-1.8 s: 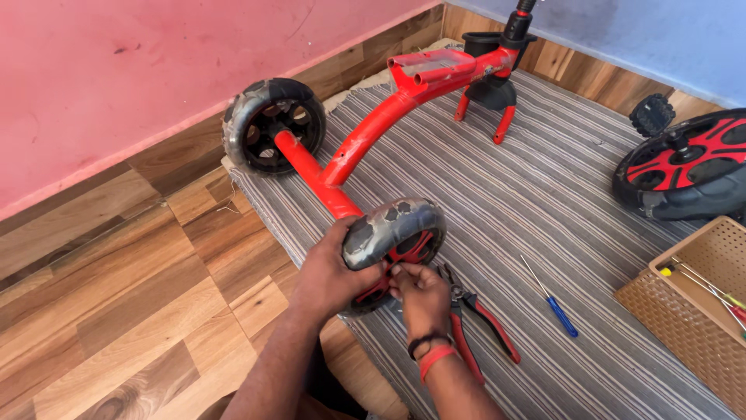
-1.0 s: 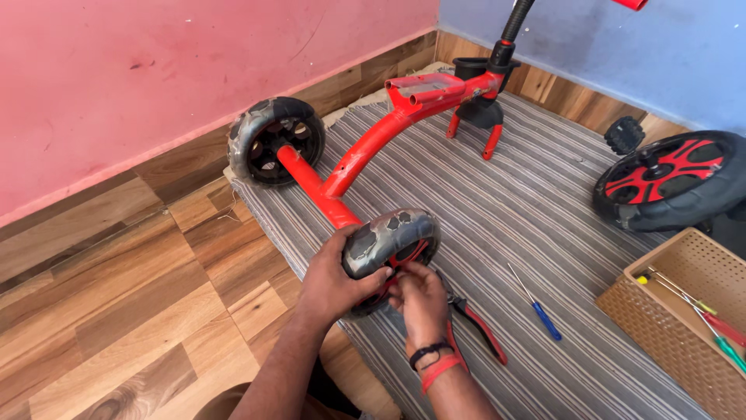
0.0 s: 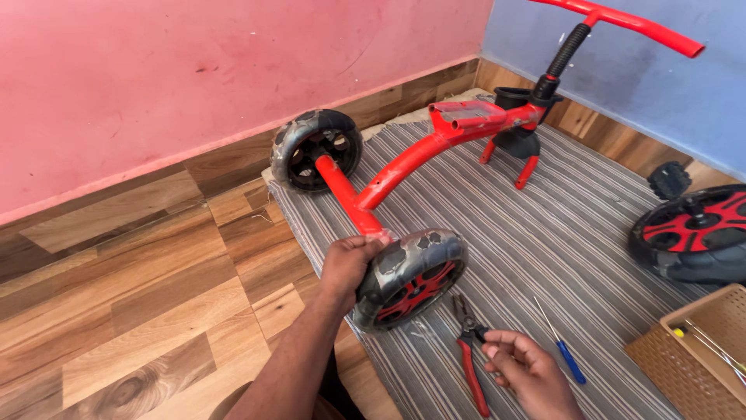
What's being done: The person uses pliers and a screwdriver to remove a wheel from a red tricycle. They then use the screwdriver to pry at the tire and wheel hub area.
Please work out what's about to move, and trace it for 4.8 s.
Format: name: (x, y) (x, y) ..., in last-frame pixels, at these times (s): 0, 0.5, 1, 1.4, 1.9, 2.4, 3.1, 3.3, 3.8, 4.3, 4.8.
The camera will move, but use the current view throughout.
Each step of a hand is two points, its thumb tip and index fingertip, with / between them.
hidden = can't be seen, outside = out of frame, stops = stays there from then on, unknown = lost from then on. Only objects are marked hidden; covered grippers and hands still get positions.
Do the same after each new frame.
left hand: (386, 237)/(393, 242) (363, 250)/(364, 245) (363, 245)/(360, 244) (366, 239)/(360, 235) (393, 236)/(394, 223) (378, 230)/(382, 221) (383, 234)/(383, 243) (384, 241)/(381, 236) (380, 268)/(378, 262) (387, 281)/(385, 277) (376, 321)/(379, 317)
right hand: (494, 347)/(489, 340) (486, 348)/(479, 337) (479, 346)/(475, 340) (474, 348)/(473, 343) (472, 354)/(467, 344) (468, 355)/(464, 347) (470, 364)/(464, 350) (471, 354)/(467, 340) (402, 269)/(397, 247) (407, 268)/(403, 267) (412, 303)/(415, 303)

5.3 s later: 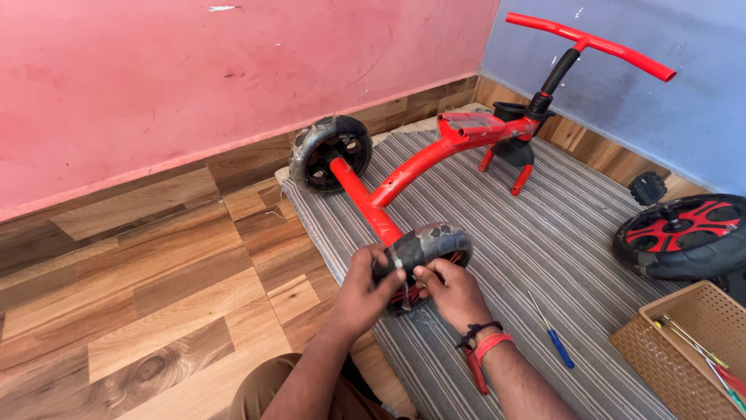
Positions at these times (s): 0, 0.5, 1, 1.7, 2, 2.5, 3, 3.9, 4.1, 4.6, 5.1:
scrap of clear plastic wrap: (406, 292) (396, 325) hidden hidden hidden hidden hidden hidden hidden hidden hidden
left hand: (404, 276)/(388, 259) (415, 255)/(407, 238) (408, 254)/(406, 243) (393, 268)/(396, 247) (388, 263)/(397, 252) (390, 262)/(397, 251) (394, 254)/(395, 246) (393, 240)/(404, 243) (392, 240)/(401, 251) (391, 237)/(397, 247) (389, 244)/(394, 247)
right hand: (416, 271)/(418, 279) (402, 335)/(401, 333) (406, 304)/(397, 302) (407, 299)/(413, 292) (403, 270)/(414, 253) (397, 257)/(406, 253) (392, 268)/(404, 270) (410, 293)/(416, 289) (403, 288)/(403, 295) (400, 319)/(403, 315) (400, 320)/(400, 321)

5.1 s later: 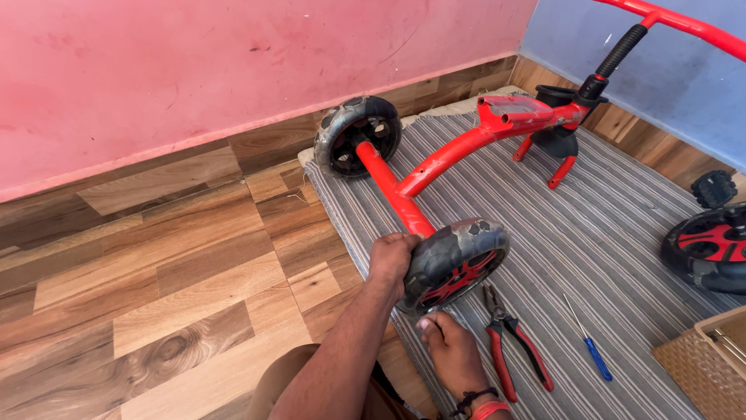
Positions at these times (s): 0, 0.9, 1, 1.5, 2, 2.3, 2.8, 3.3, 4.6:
small silver metal fastener: hidden hidden hidden (450, 322) (460, 345) (467, 359) (475, 377) (476, 374) hidden
left hand: (414, 240)/(420, 244) (400, 242)/(407, 241) (401, 243)/(408, 243) (399, 273)/(396, 257) (417, 294)/(399, 261) (402, 271)/(394, 260) (388, 260)/(391, 260) (386, 268)/(388, 271) (467, 370)/(461, 343)
right hand: (423, 323)/(423, 323) (434, 298)/(431, 296) (441, 297)/(437, 293) (445, 287)/(442, 289) (437, 302)/(439, 312) (463, 349)/(454, 347) (475, 352)/(465, 348) (491, 345)/(472, 340) (496, 359)/(489, 357)

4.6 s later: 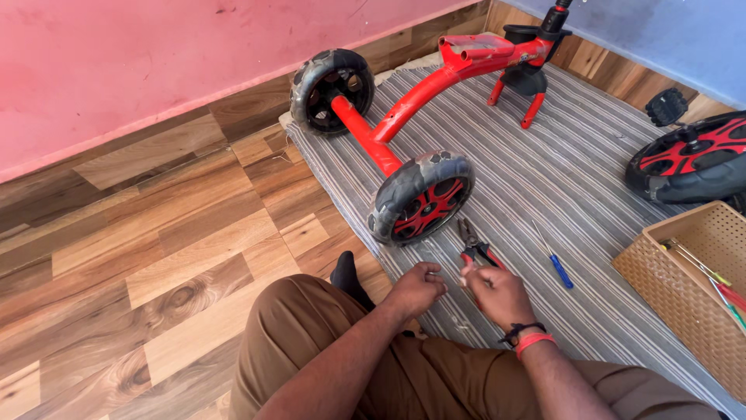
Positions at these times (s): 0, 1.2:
left hand: (443, 288)/(438, 269) (428, 266)/(427, 264)
right hand: (468, 276)/(463, 277) (461, 295)/(442, 278)

